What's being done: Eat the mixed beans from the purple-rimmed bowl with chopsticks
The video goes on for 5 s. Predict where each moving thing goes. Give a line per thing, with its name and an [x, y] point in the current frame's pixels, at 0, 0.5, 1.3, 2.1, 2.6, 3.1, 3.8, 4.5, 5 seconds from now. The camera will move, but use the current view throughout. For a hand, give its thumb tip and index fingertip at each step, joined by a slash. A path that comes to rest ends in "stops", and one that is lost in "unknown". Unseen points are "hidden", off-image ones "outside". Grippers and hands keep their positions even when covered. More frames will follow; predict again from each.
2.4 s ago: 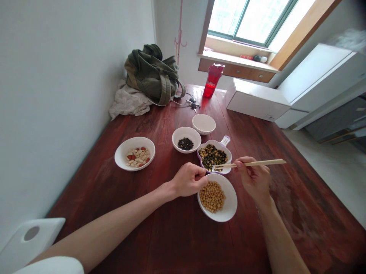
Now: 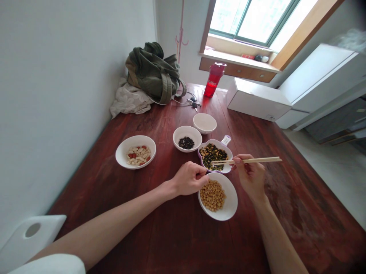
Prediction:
pair of wooden chopsticks: [246, 161] [246, 160] [258, 162] [249, 159] [248, 158] [255, 160] [250, 158] [247, 159] [247, 161]
right hand: [236, 159]/[234, 160] [236, 159]/[234, 160] [252, 160]/[248, 162] [238, 157]/[236, 159] [239, 156]/[237, 158] [253, 155]/[250, 158] [242, 155]/[240, 157] [238, 158]/[235, 160] [236, 159]/[235, 161]

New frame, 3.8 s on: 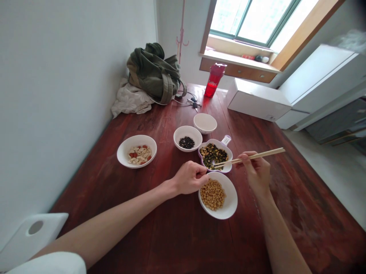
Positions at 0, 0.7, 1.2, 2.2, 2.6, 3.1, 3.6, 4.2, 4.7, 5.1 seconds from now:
pair of wooden chopsticks: [249, 158] [247, 159] [247, 160] [249, 165] [256, 156] [252, 157] [250, 159] [252, 159] [249, 165] [247, 163]
right hand: [242, 155]/[240, 157] [237, 158]/[235, 160] [236, 158]/[235, 161] [248, 161]/[245, 163] [247, 152]/[245, 155] [242, 154]/[240, 156] [239, 156]/[238, 158] [242, 155]/[240, 158] [249, 162]/[246, 164] [247, 159]/[244, 161]

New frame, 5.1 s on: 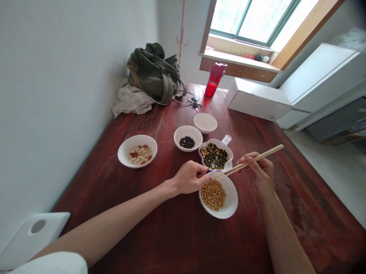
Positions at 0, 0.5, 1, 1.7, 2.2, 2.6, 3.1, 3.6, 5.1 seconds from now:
pair of wooden chopsticks: [248, 163] [252, 161] [249, 159] [244, 159] [243, 159] [244, 159] [260, 161] [258, 158] [253, 159]
right hand: [247, 159]/[244, 161] [249, 159]/[246, 159] [240, 156]/[237, 157] [234, 157]/[232, 158] [234, 157]/[232, 159] [234, 157]/[232, 159] [258, 158]/[253, 161] [253, 154]/[250, 158] [244, 157]/[242, 160]

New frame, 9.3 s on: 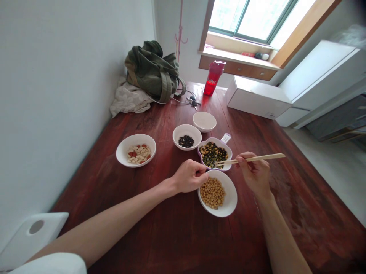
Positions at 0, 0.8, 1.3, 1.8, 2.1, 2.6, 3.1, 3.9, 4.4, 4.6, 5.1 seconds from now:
pair of wooden chopsticks: [250, 159] [249, 160] [255, 161] [263, 156] [249, 156] [254, 156] [249, 158] stops
right hand: [238, 158]/[237, 161] [238, 158]/[237, 160] [251, 159]/[247, 162] [252, 153]/[250, 156] [237, 156]/[236, 159] [244, 153]/[242, 157] [238, 156]/[237, 160] stops

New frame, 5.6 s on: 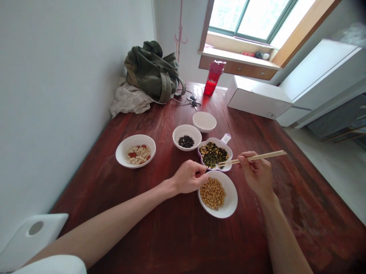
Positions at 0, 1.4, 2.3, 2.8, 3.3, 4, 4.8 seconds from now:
pair of wooden chopsticks: [252, 158] [244, 159] [253, 157] [253, 159] [265, 158] [250, 159] [261, 159]
right hand: [240, 157]/[239, 160] [235, 158]/[232, 160] [241, 157]/[240, 159] [241, 158]/[239, 162] [255, 155]/[249, 159] [238, 157]/[235, 159] [253, 156]/[248, 158]

